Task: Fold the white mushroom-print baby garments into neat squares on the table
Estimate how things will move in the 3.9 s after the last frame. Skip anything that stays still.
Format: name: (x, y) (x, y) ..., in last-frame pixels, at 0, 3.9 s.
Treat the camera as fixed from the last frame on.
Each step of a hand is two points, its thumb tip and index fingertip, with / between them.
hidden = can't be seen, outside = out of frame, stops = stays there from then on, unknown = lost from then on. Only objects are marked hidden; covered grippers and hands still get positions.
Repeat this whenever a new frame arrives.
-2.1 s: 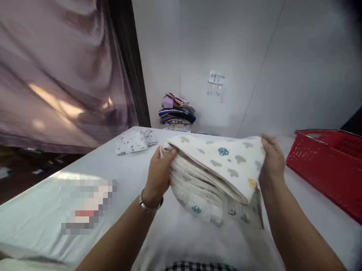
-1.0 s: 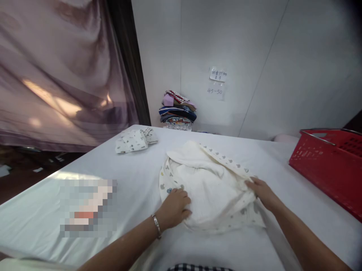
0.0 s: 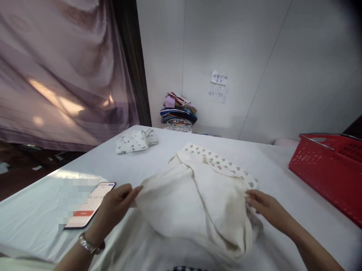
white mushroom-print baby blanket: (203, 200) (228, 204)
left hand: (139, 189)/(125, 203) (117, 210)/(128, 206)

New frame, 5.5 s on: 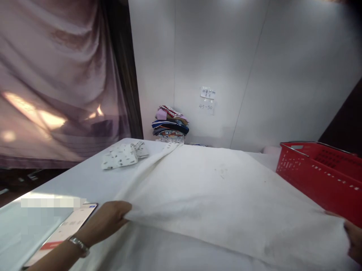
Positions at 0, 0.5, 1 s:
white mushroom-print baby blanket: (229, 202) (222, 201) (216, 200)

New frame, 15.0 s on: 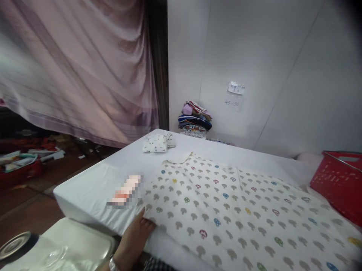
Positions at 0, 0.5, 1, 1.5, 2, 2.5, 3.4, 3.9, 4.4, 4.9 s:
white mushroom-print baby blanket: (238, 209) (251, 221) (266, 231) (263, 223) (251, 209) (253, 209) (250, 217) (256, 224) (266, 232) (270, 237)
left hand: (150, 210)/(151, 207) (193, 217)/(192, 210) (212, 203)/(211, 204) (198, 171)/(198, 172) (186, 166)/(180, 168) (186, 150)/(182, 146) (188, 189)/(185, 173) (192, 184)/(188, 171) (202, 196)/(207, 181) (209, 209)/(219, 194)

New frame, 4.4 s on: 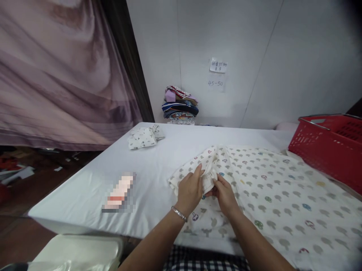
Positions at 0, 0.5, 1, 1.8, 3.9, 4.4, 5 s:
white mushroom-print baby blanket: (260, 197) (264, 200) (265, 199) (214, 196) (180, 185) (173, 181) (183, 179)
left hand: (200, 180)/(203, 165) (208, 190)/(215, 175) (195, 174)/(195, 169) (180, 178)/(187, 178) (115, 215)/(112, 228) (118, 223)/(123, 214) (118, 226)/(127, 213)
right hand: (213, 178)/(208, 172) (216, 180)/(212, 175) (204, 161)/(200, 157) (182, 122)/(184, 114) (163, 130)/(164, 132) unknown

